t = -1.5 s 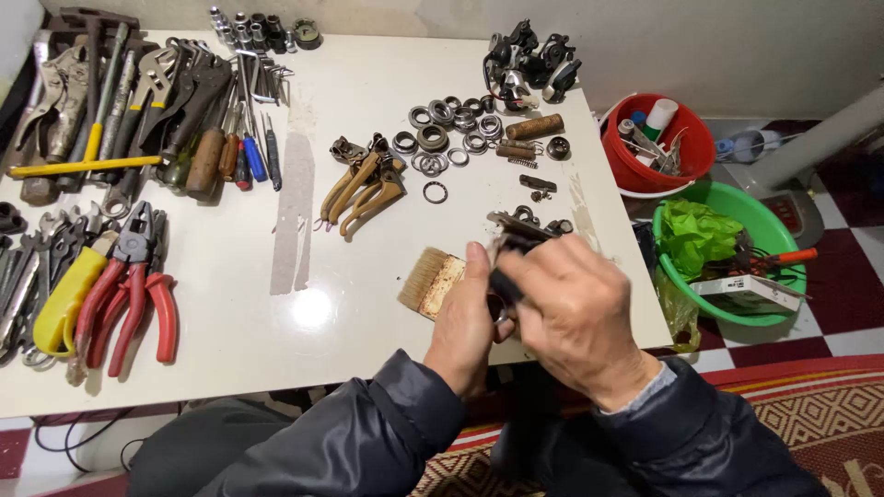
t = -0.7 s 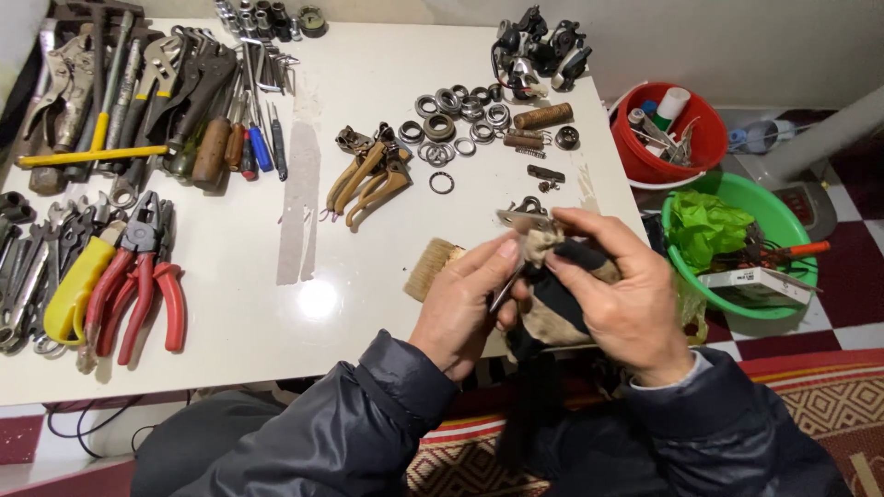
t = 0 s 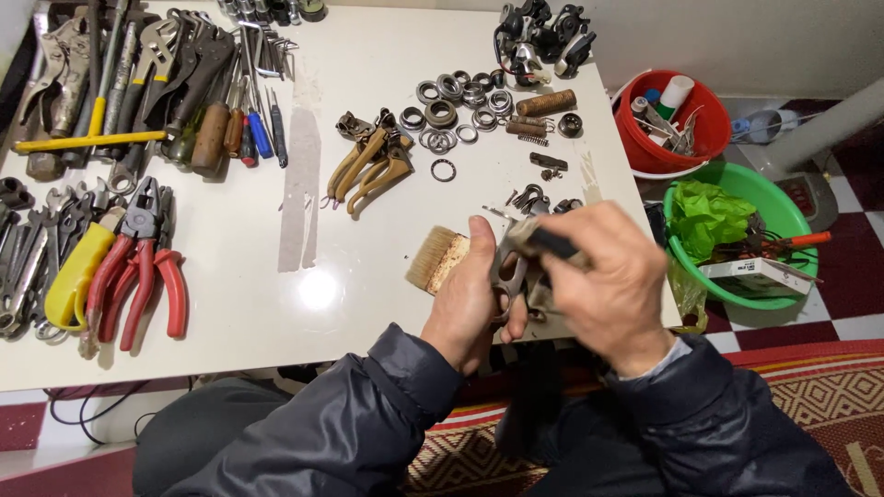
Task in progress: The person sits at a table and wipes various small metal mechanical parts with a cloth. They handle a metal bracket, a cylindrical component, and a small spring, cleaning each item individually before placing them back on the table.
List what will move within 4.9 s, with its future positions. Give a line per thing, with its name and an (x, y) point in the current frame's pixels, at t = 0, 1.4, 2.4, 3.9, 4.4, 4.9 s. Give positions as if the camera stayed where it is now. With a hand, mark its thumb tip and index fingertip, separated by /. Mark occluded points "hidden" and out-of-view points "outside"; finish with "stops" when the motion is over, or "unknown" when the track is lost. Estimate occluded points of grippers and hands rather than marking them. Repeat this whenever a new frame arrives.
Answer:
flat metal bracket with holes: (507, 273) (516, 261) (528, 277) (482, 230) (503, 219) (510, 235)
black and beige cloth: (548, 260) (563, 278) (582, 276) (574, 286) (536, 289) (555, 280)
left hand: (475, 216)/(515, 298) (532, 276)/(535, 291) (538, 302)/(521, 316) (464, 211)/(504, 227) (507, 251)/(522, 221) (496, 257)/(483, 273)
right hand: (538, 241)/(536, 217) (551, 259)/(535, 226) (570, 245)/(561, 222) (564, 242)/(561, 228) (518, 243)/(518, 199) (537, 268)/(537, 208)

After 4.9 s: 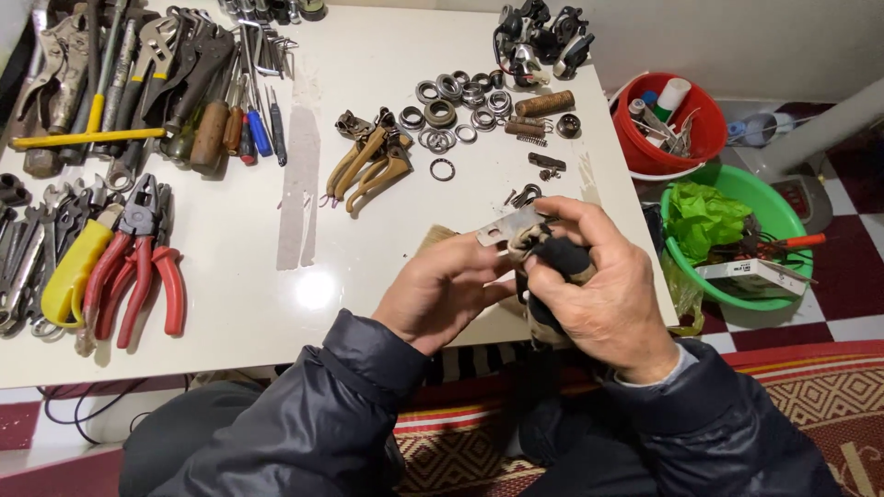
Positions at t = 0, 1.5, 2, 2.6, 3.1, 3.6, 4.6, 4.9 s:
flat metal bracket with holes: (508, 232) (507, 261) (503, 251) (494, 229) (479, 243) (488, 242) (493, 243) (495, 252)
black and beige cloth: (552, 276) (546, 287) (544, 268) (584, 252) (515, 254) (537, 245) (567, 285) (572, 294)
left hand: (495, 253)/(481, 269) (510, 254)/(509, 262) (502, 248)/(502, 258) (475, 221)/(478, 243) (482, 234)/(487, 244) (478, 229)/(486, 244) (460, 228)/(464, 243) (466, 235)/(469, 247)
right hand: (535, 264)/(535, 205) (526, 293)/(520, 236) (532, 270)/(530, 229) (576, 231)/(594, 185) (490, 287)/(512, 216) (530, 276)/(527, 216) (549, 260)/(551, 243) (553, 253)/(540, 243)

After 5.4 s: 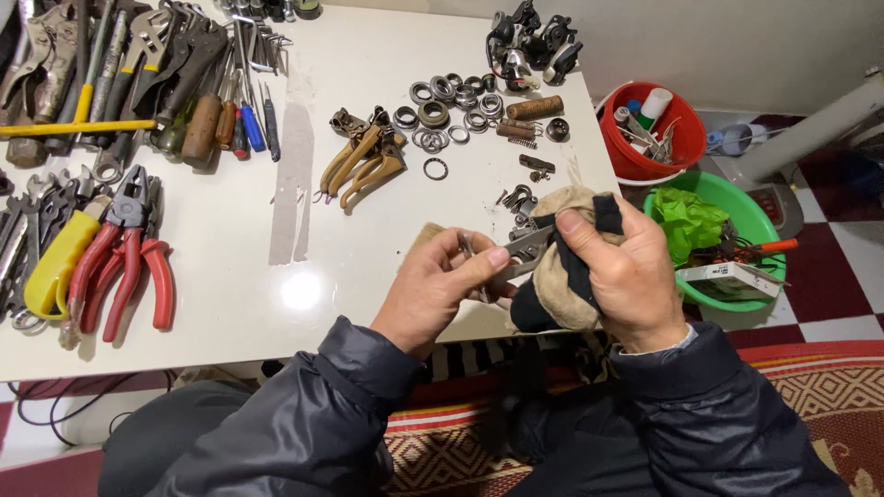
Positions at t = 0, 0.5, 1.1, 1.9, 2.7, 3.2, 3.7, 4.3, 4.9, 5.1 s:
flat metal bracket with holes: (517, 253) (508, 250) (509, 245) (511, 235) (513, 239) (512, 237) (511, 237) (514, 235) (514, 244) (514, 248)
black and beige cloth: (566, 269) (552, 281) (550, 276) (537, 293) (540, 290) (541, 288) (544, 290) (558, 277) (560, 285) (560, 286)
left hand: (507, 251)/(498, 252) (490, 250)/(484, 256) (486, 242)/(486, 248) (474, 242)/(482, 248) (481, 245)/(488, 253) (478, 244)/(487, 254) (478, 242)/(489, 251) (480, 242)/(487, 250) (478, 237)/(488, 257) (485, 247)/(500, 251)
right hand: (555, 203)/(566, 222) (529, 248)/(542, 226) (528, 209)/(536, 220) (516, 244)/(517, 245) (501, 247)/(515, 251) (506, 247)/(519, 237) (506, 258)/(517, 240) (561, 193)/(551, 198) (539, 237)/(552, 240) (529, 239)/(543, 234)

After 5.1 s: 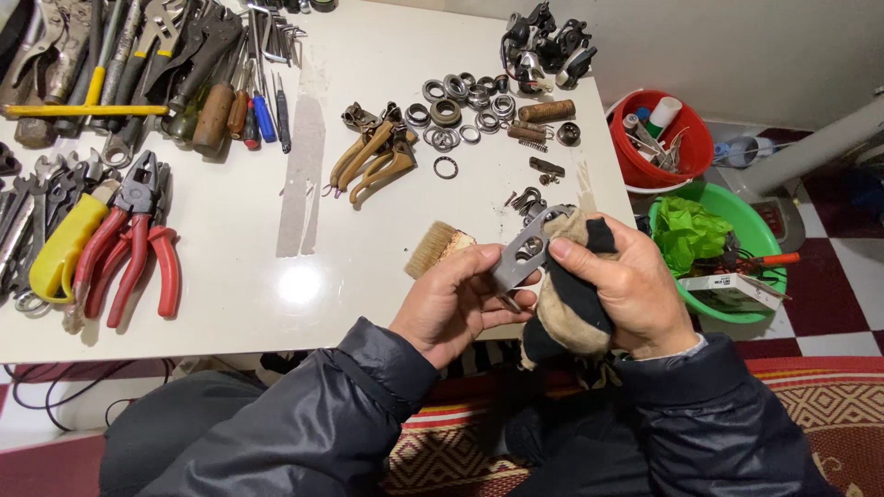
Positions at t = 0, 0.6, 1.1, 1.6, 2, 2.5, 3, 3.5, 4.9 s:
flat metal bracket with holes: (525, 251) (514, 235) (525, 229) (541, 236) (537, 238) (533, 238) (529, 236) (525, 247) (530, 248)
black and beige cloth: (570, 291) (539, 268) (565, 294) (562, 302) (564, 306) (607, 281) (532, 273) (574, 244) (587, 271)
left hand: (496, 249)/(510, 254) (496, 251)/(506, 237) (514, 258)/(508, 233) (531, 311)/(484, 218) (521, 272)/(521, 240) (502, 259)/(508, 236) (517, 273)/(508, 243) (519, 274)/(513, 244) (524, 282)/(515, 246)
right hand: (541, 242)/(555, 239) (524, 257)/(519, 240) (558, 230)/(553, 227) (537, 234)/(544, 232) (535, 244)/(539, 238) (602, 235)/(610, 213) (514, 266)/(508, 254) (559, 224)/(557, 214) (567, 237)/(564, 207)

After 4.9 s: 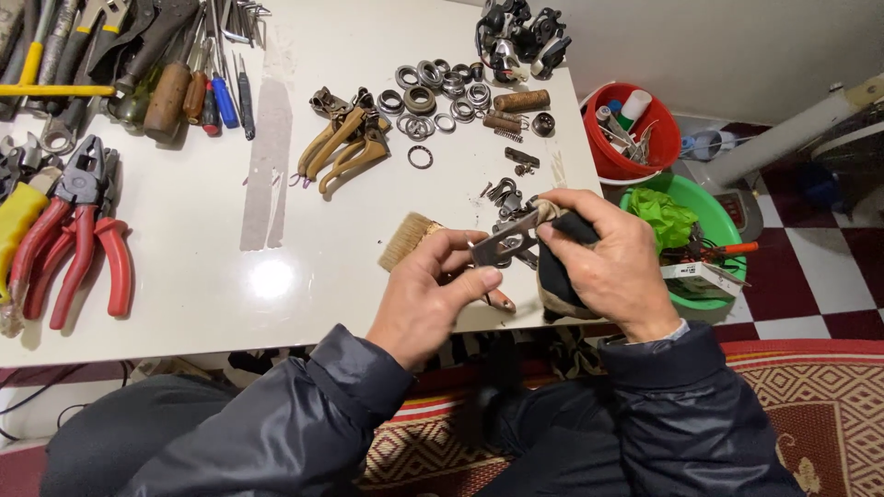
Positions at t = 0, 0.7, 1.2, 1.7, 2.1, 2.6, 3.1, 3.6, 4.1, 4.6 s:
flat metal bracket with holes: (507, 240) (508, 248) (504, 256) (486, 252) (494, 230) (495, 248) (492, 224) (488, 227) (453, 218) (498, 234)
black and beige cloth: (564, 262) (547, 266) (540, 284) (524, 268) (544, 258) (523, 287) (558, 261) (539, 298) (526, 295) (523, 283)
left hand: (501, 274)/(491, 238) (508, 293)/(491, 248) (504, 303)/(489, 262) (486, 271)/(479, 243) (485, 257)/(476, 230) (500, 289)/(483, 245) (471, 242)/(467, 220) (472, 232)/(474, 201) (461, 235)/(465, 197) (495, 269)/(496, 226)
right hand: (543, 229)/(540, 198) (541, 223)/(549, 205) (530, 231)/(539, 221) (528, 267)/(499, 242) (542, 213)/(552, 198) (515, 239)/(520, 220) (555, 227)/(555, 205) (524, 237)/(526, 218) (507, 242)/(515, 221) (500, 250)/(508, 242)

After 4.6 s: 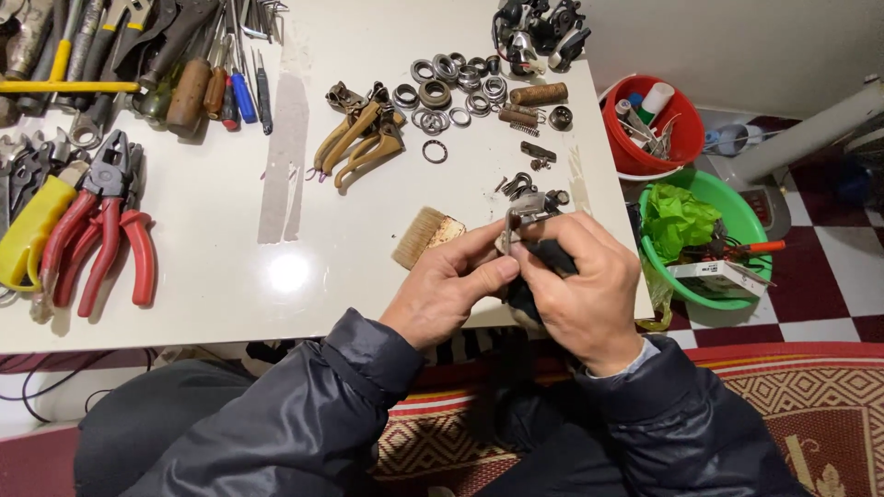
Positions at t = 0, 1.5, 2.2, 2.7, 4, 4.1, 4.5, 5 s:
flat metal bracket with holes: (514, 226) (471, 211) (415, 176) (421, 167) stops
black and beige cloth: (539, 276) (612, 269) (654, 270) (648, 266) (677, 253) (676, 257) (667, 265) (646, 267)
left hand: (510, 262)/(512, 218) (462, 233)/(473, 236) (388, 187)/(386, 181) (406, 192)/(386, 186) (519, 227)/(501, 224) (523, 223)/(507, 220) (527, 227)/(507, 218) (417, 189)/(361, 123)
right hand: (516, 243)/(524, 234) (582, 234)/(584, 217) (634, 216)/(638, 206) (627, 218)/(632, 204) (682, 217)/(690, 194) (680, 220)/(686, 197) (667, 224)/(671, 206) (636, 230)/(642, 208)

